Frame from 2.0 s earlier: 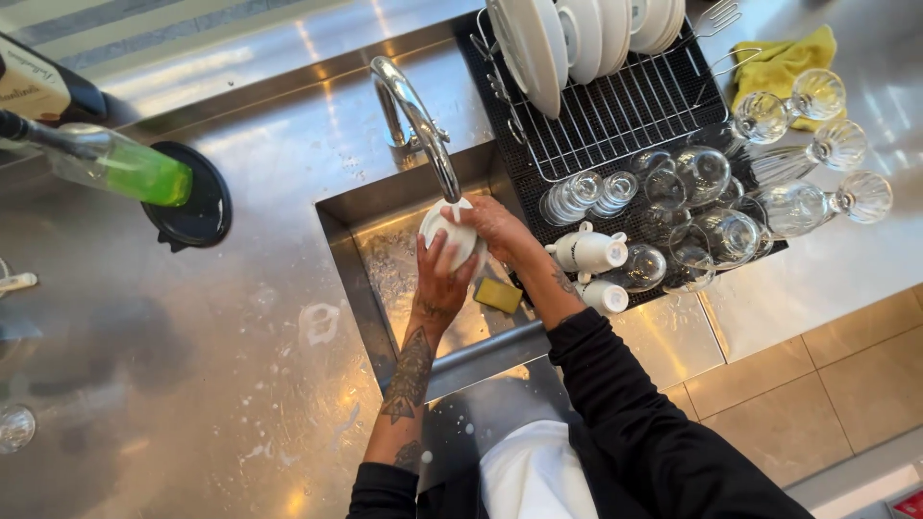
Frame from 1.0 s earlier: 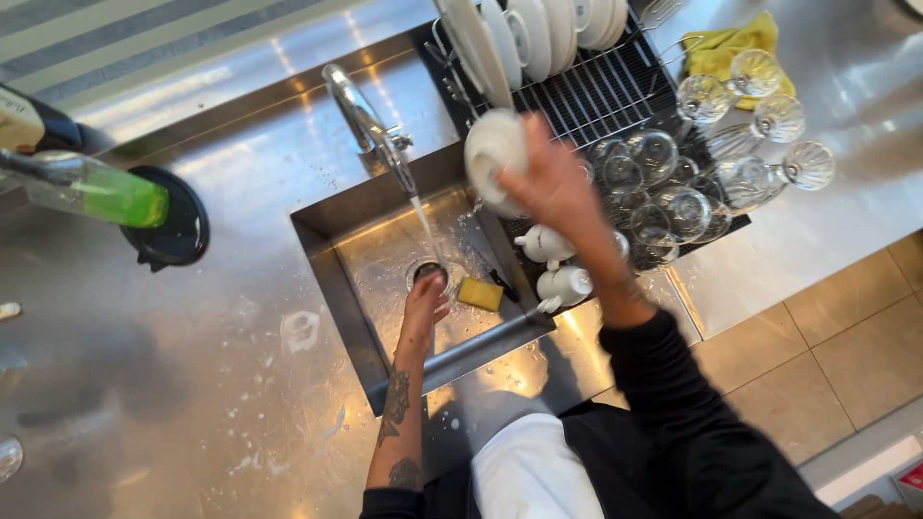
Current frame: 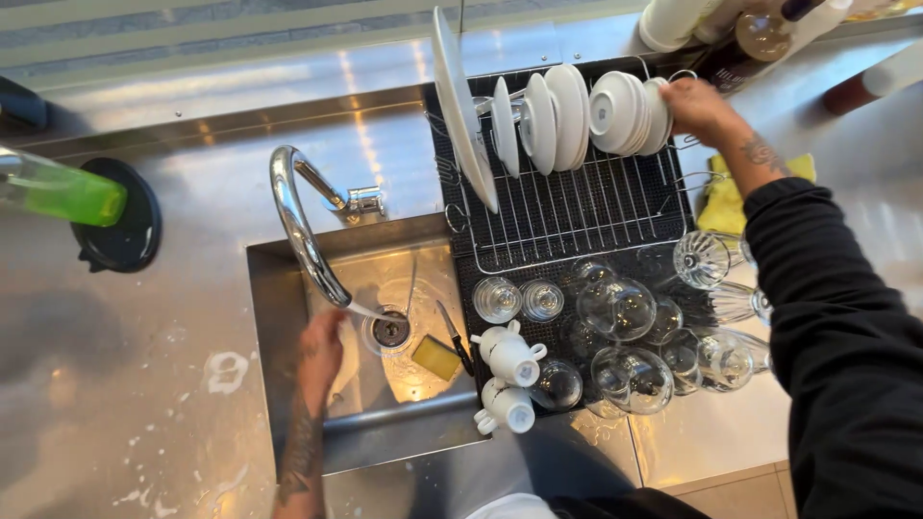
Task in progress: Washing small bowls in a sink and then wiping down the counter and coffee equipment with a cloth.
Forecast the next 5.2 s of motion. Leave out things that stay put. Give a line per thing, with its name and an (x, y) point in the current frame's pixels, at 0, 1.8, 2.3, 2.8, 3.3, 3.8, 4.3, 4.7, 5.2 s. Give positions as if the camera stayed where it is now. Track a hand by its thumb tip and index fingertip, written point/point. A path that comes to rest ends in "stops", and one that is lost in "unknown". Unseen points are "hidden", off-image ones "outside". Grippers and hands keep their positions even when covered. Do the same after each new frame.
small white saucer: (656, 115) (635, 108) (635, 108) (635, 108) hidden hidden hidden hidden hidden
yellow cloth: (736, 195) (705, 189) (789, 358) (724, 238) (730, 348) (475, 450) outside outside (123, 451)
right hand: (660, 92)/(658, 102) (731, 195)/(749, 168) (741, 351)/(779, 339) (677, 268)/(684, 241) (691, 330)/(718, 315) (440, 454)/(463, 419) outside/(353, 505) outside (224, 505)/(197, 481)

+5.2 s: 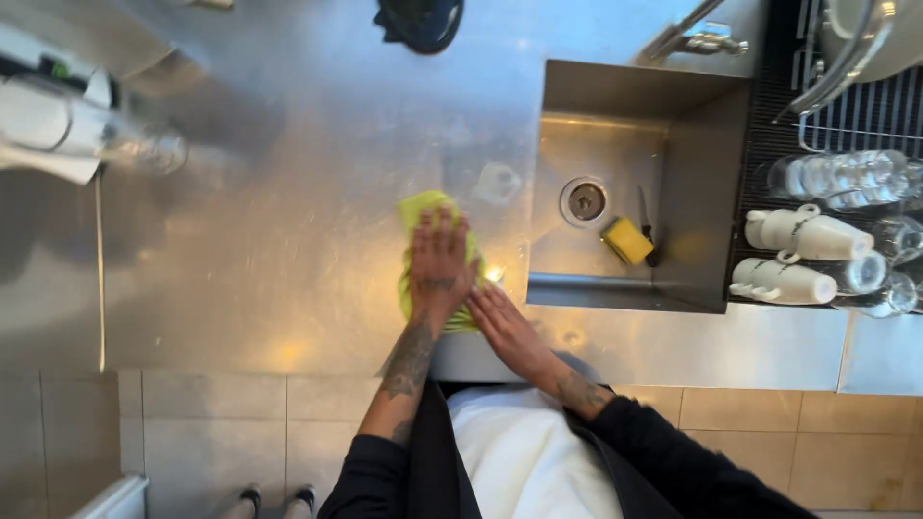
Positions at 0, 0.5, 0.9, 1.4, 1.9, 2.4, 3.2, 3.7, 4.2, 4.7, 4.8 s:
yellow cloth: (436, 257) (515, 225) (299, 254) (449, 104) (523, 3) outside outside (674, 58) (531, 22) (384, 213) (396, 275)
left hand: (479, 261)/(463, 217) (514, 221)/(510, 197) (338, 258)/(292, 234) (473, 145)/(478, 103) (563, 19)/outside outside outside (392, 177)/(383, 156) (359, 242)/(354, 219) (355, 291)/(352, 272) (358, 283)/(354, 262)
right hand: (486, 335)/(469, 307) (553, 292)/(532, 249) (358, 310)/(343, 285) (453, 209)/(446, 185) (578, 157)/(583, 129) (750, 48)/(754, 32) outside (631, 63)/(661, 49) (487, 19)/outside (353, 258)/(357, 199) (382, 319)/(375, 261)

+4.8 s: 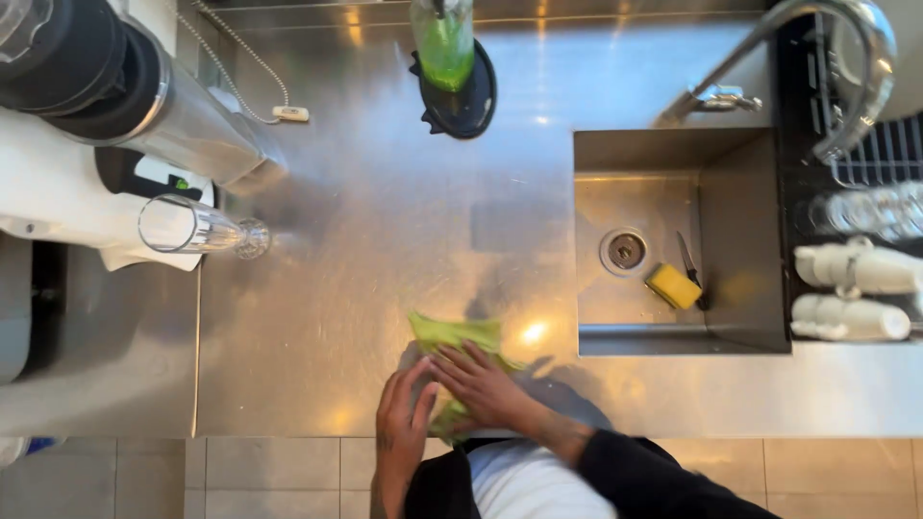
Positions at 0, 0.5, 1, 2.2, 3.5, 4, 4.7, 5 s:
yellow cloth: (459, 360) (773, 349) (638, 307) outside outside outside outside outside
left hand: (429, 383)/(421, 362) (471, 347)/(472, 324) (585, 363)/(602, 344) outside outside outside outside outside
right hand: (452, 409)/(436, 351) (713, 329)/(778, 338) (608, 334)/(620, 297) outside outside outside outside outside

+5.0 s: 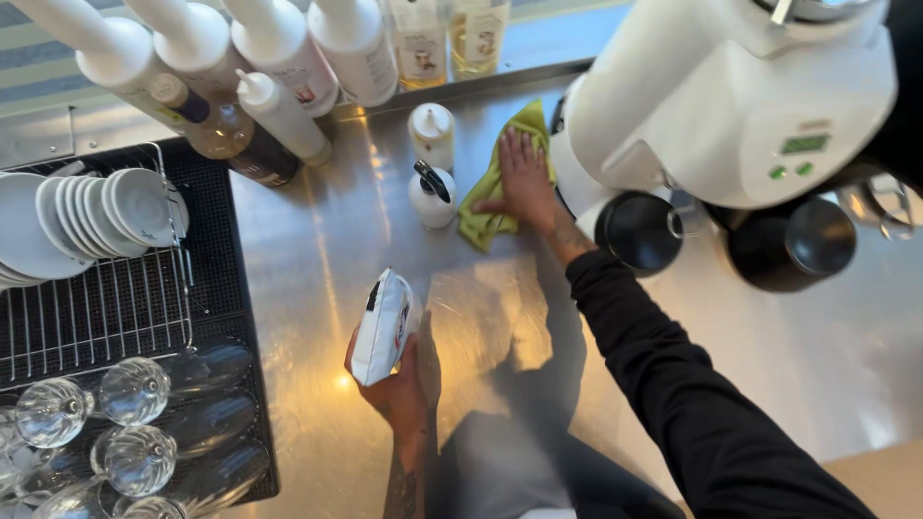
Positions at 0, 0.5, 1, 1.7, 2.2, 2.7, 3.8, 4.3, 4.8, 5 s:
yellow cloth: (508, 176) (542, 294) (736, 317) (922, 380) (725, 349) (684, 192) (808, 161) outside outside (857, 274)
white container holding a printed bag: (384, 329) (378, 212) (399, 219) (399, 219) (399, 219) (399, 219) (399, 219) hidden hidden hidden
left hand: (415, 338)/(362, 331) (413, 239)/(348, 241) (430, 440)/(414, 418) (476, 453)/(451, 428) (547, 479)/(536, 457) unknown
right hand: (475, 209)/(507, 135) (518, 331)/(547, 266) (692, 333)/(756, 345) (879, 372)/outside (698, 357)/(732, 313) (659, 217)/(675, 167) (778, 185)/(781, 148) outside outside (822, 294)/(845, 257)

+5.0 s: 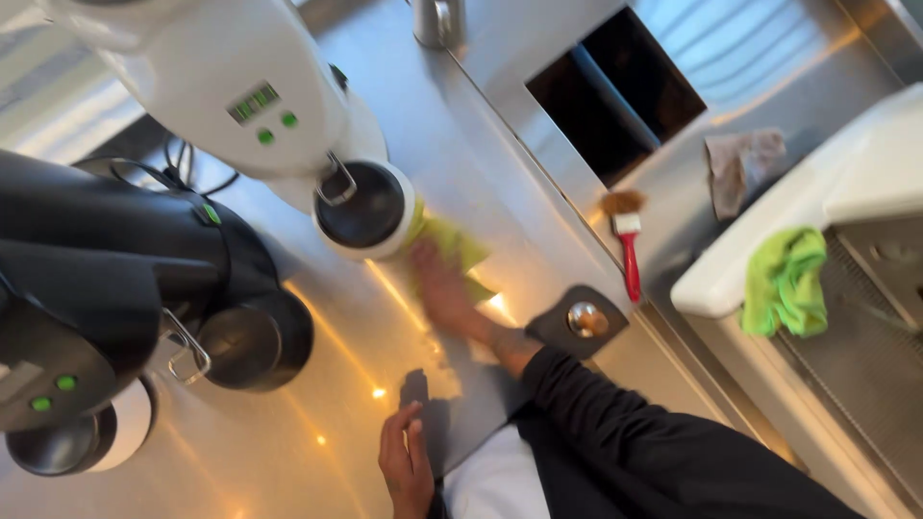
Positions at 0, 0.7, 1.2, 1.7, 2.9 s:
yellow cloth: (447, 257) (495, 358) (552, 515) outside outside
left hand: (414, 424)/(415, 410) outside outside/(518, 495) outside outside
right hand: (433, 289)/(423, 250) (474, 387)/(496, 342) outside/(553, 487) outside outside

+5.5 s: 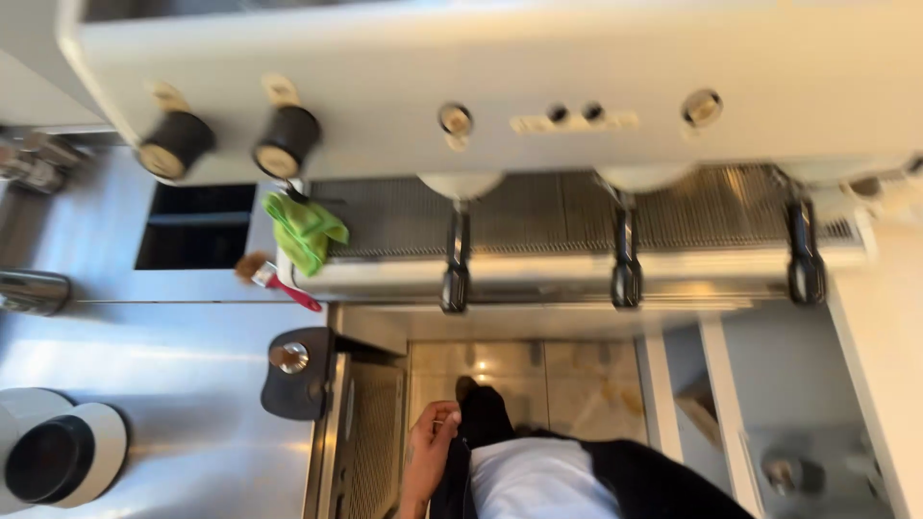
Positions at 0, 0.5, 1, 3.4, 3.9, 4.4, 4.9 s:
left hand: (457, 411)/(457, 404) (449, 342)/(442, 332) (544, 328)/(537, 307) outside outside outside outside

